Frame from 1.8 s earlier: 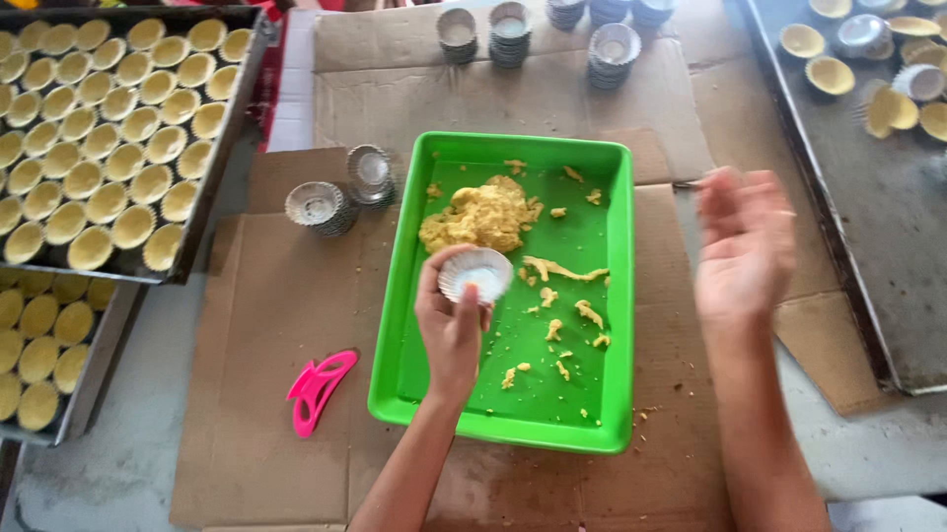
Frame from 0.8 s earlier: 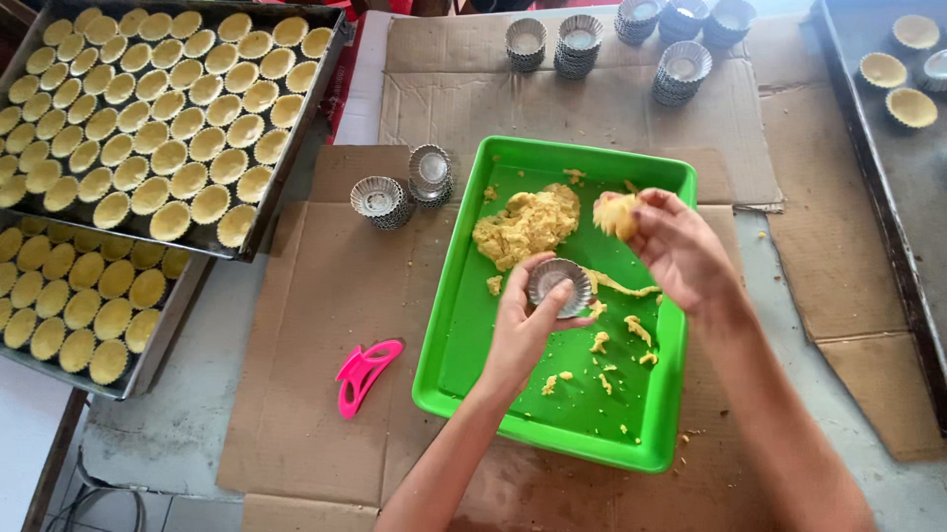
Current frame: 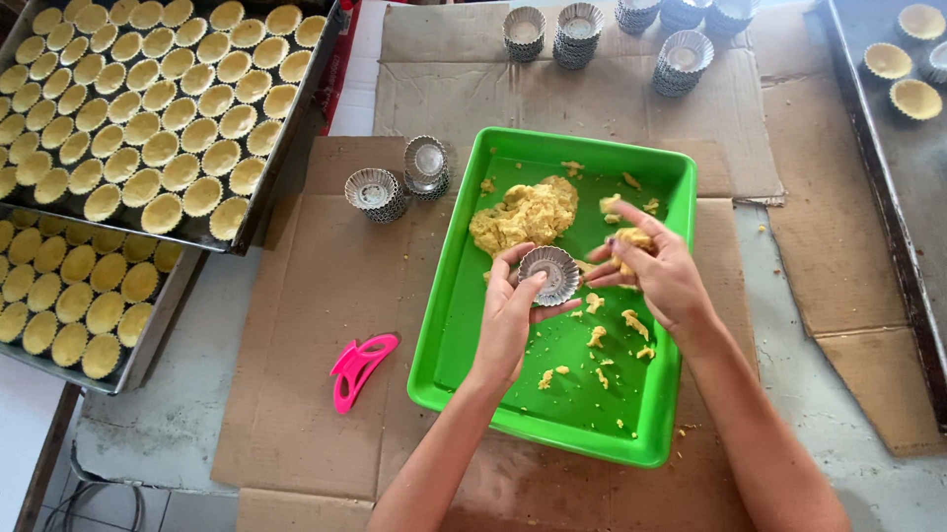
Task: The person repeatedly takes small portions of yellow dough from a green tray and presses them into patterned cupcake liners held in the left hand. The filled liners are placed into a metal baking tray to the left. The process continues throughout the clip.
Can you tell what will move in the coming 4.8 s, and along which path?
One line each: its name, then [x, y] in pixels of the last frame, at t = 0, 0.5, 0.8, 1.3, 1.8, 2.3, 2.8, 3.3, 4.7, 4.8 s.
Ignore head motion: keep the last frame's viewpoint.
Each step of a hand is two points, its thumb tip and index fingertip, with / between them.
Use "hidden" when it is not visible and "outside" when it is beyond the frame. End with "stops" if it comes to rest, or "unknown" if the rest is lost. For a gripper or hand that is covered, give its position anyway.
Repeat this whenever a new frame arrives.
nested fluted metal tart molds: [547, 276] [558, 278] [565, 285] [576, 292] [580, 289] [578, 300] stops
piece of yellow dough: [632, 248] [566, 279] [567, 287] [577, 291] [581, 288] [574, 302] [574, 295] [572, 295] [578, 302] [578, 301]
left hand: [537, 275]/[532, 249] [554, 273]/[556, 247] [571, 287]/[568, 247] [588, 302]/[582, 260] [582, 301]/[558, 265] [578, 297]/[571, 274] [590, 311]/[577, 261] [578, 299]/[557, 271] [590, 304]/[579, 278] [595, 315]/[582, 271]
right hand: [612, 245]/[610, 206] [570, 295]/[552, 232] [583, 287]/[568, 280] [583, 281]/[579, 284] [590, 275]/[602, 302] [568, 292]/[570, 294] [591, 280]/[599, 298] [570, 310]/[568, 285] [584, 291]/[599, 307] [586, 285]/[612, 309]

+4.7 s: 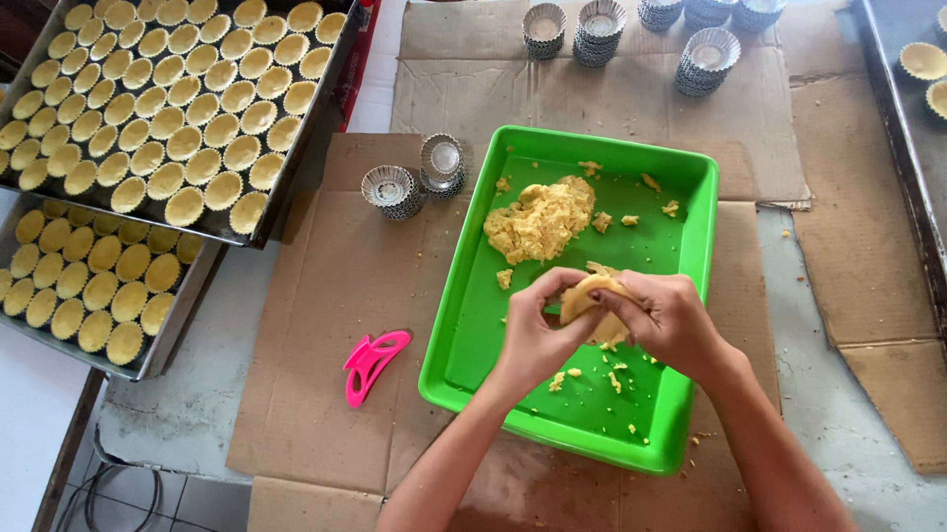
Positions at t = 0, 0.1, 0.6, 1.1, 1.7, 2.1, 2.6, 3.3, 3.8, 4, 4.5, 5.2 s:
nested fluted metal tart molds: [595, 306] [594, 304] [604, 308] [599, 314] [578, 303] [730, 252] outside outside outside outside outside hidden
fluted metal tart mold: [386, 185] [386, 185] [386, 185] [386, 185] [386, 185] [386, 185] [452, 221] [557, 279] [584, 286] [604, 281] [620, 275] [605, 309]
piece of yellow dough: hidden hidden hidden hidden hidden hidden [621, 317] [636, 230] [588, 280] [599, 284] [621, 278] [605, 309]
left hand: [607, 308]/[596, 281] [612, 319]/[599, 274] [608, 332]/[580, 248] [610, 307]/[583, 285] [566, 282]/[577, 259] [513, 248]/[507, 217] [421, 200]/[404, 165] [562, 286]/[541, 248] [582, 282]/[583, 257] [600, 300]/[588, 259] [588, 307]/[584, 292] [611, 326]/[596, 276]
right hand: [601, 295]/[616, 312] [603, 289]/[629, 314] [596, 283]/[603, 286] [611, 263]/[596, 296] [595, 299]/[581, 249] [801, 209]/[812, 181] [636, 339]/[619, 323] [643, 234]/[639, 207] [587, 312]/[574, 299] [600, 296]/[618, 228] [634, 274]/[627, 270] [616, 300]/[610, 288]

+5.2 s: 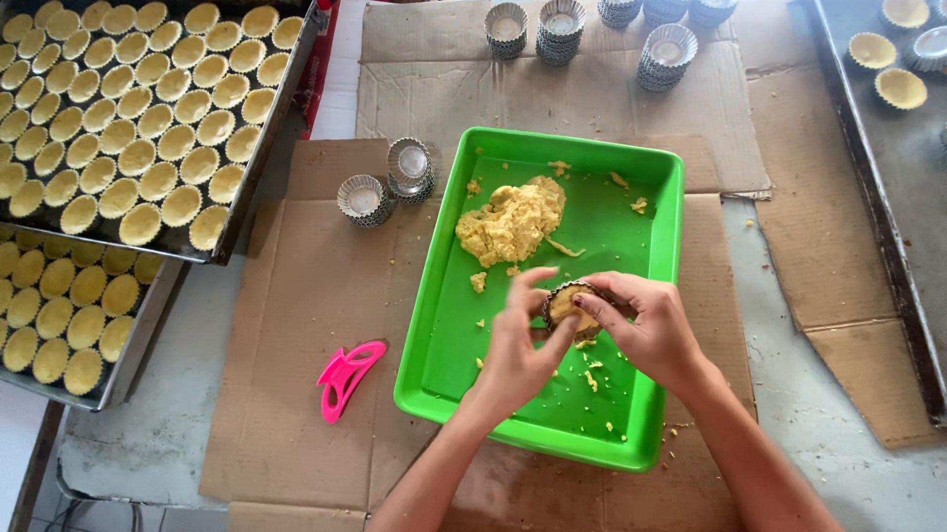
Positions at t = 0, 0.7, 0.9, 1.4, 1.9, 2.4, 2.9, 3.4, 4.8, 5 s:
fluted metal tart mold: [574, 309] [570, 315] [565, 309] [572, 313] [565, 312] [573, 321] [572, 317] [575, 322] [582, 342] [542, 313]
piece of yellow dough: [574, 309] [569, 317] [566, 310] [571, 316] [564, 315] [572, 320] [571, 317] [575, 322] [583, 345] [541, 313]
left hand: [580, 326]/[563, 276] [574, 323]/[577, 282] [571, 319]/[556, 286] [578, 326]/[574, 283] [570, 321]/[553, 287] [581, 327]/[574, 288] [580, 319]/[561, 291] [582, 326]/[569, 298] [589, 338]/[573, 293] [535, 303]/[537, 276]
right hand: [585, 299]/[578, 287] [580, 309]/[577, 297] [560, 321]/[556, 270] [582, 305]/[583, 303] [565, 314]/[572, 302] [574, 309]/[575, 307] [586, 308]/[603, 317] [576, 311]/[574, 309] [598, 268]/[588, 313] [577, 296]/[562, 280]

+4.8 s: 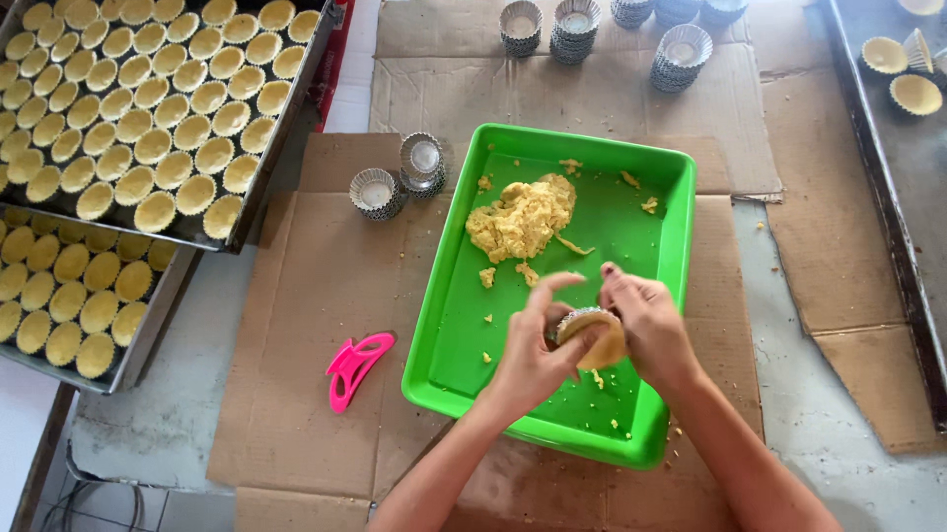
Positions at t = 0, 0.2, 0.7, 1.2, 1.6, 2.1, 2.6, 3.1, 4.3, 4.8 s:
fluted metal tart mold: [593, 337] [555, 307] [556, 300] [582, 298] outside hidden hidden hidden hidden hidden
nested fluted metal tart molds: [564, 328] [561, 323] [553, 310] [546, 298] [494, 267] [487, 267] [494, 271] [554, 287] [561, 294] [581, 308]
piece of yellow dough: [595, 340] [555, 307] [556, 300] [582, 298] outside hidden hidden hidden hidden hidden
piece of yellow dough: hidden hidden hidden hidden [583, 300] [588, 279] [593, 258] [598, 236] [560, 293] [580, 311]
left hand: [600, 333]/[585, 288] [547, 298]/[550, 271] [550, 295]/[555, 269] [593, 330]/[559, 269] [521, 277]/[490, 240] [512, 273]/[481, 239] [521, 276]/[488, 243] [543, 288]/[541, 258] [574, 308]/[549, 274] [581, 309]/[574, 279]
right hand: [608, 266]/[598, 310] [588, 292]/[573, 277] [600, 286]/[579, 279] [598, 299]/[601, 275] [713, 235]/[689, 229] [607, 352]/[581, 327] [560, 216]/[548, 199] [630, 224]/[606, 199] [558, 308]/[560, 294] [579, 294]/[576, 296]

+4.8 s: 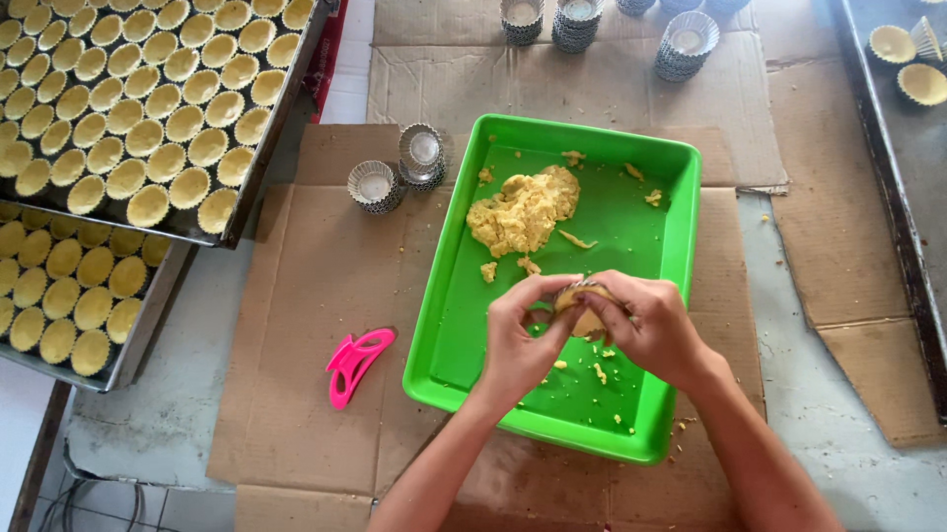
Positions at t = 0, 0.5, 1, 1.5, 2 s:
right hand: [584, 292]/[580, 294] [590, 291]/[598, 302] [571, 301]/[573, 300] [593, 297]/[603, 311] [573, 319]/[575, 288]

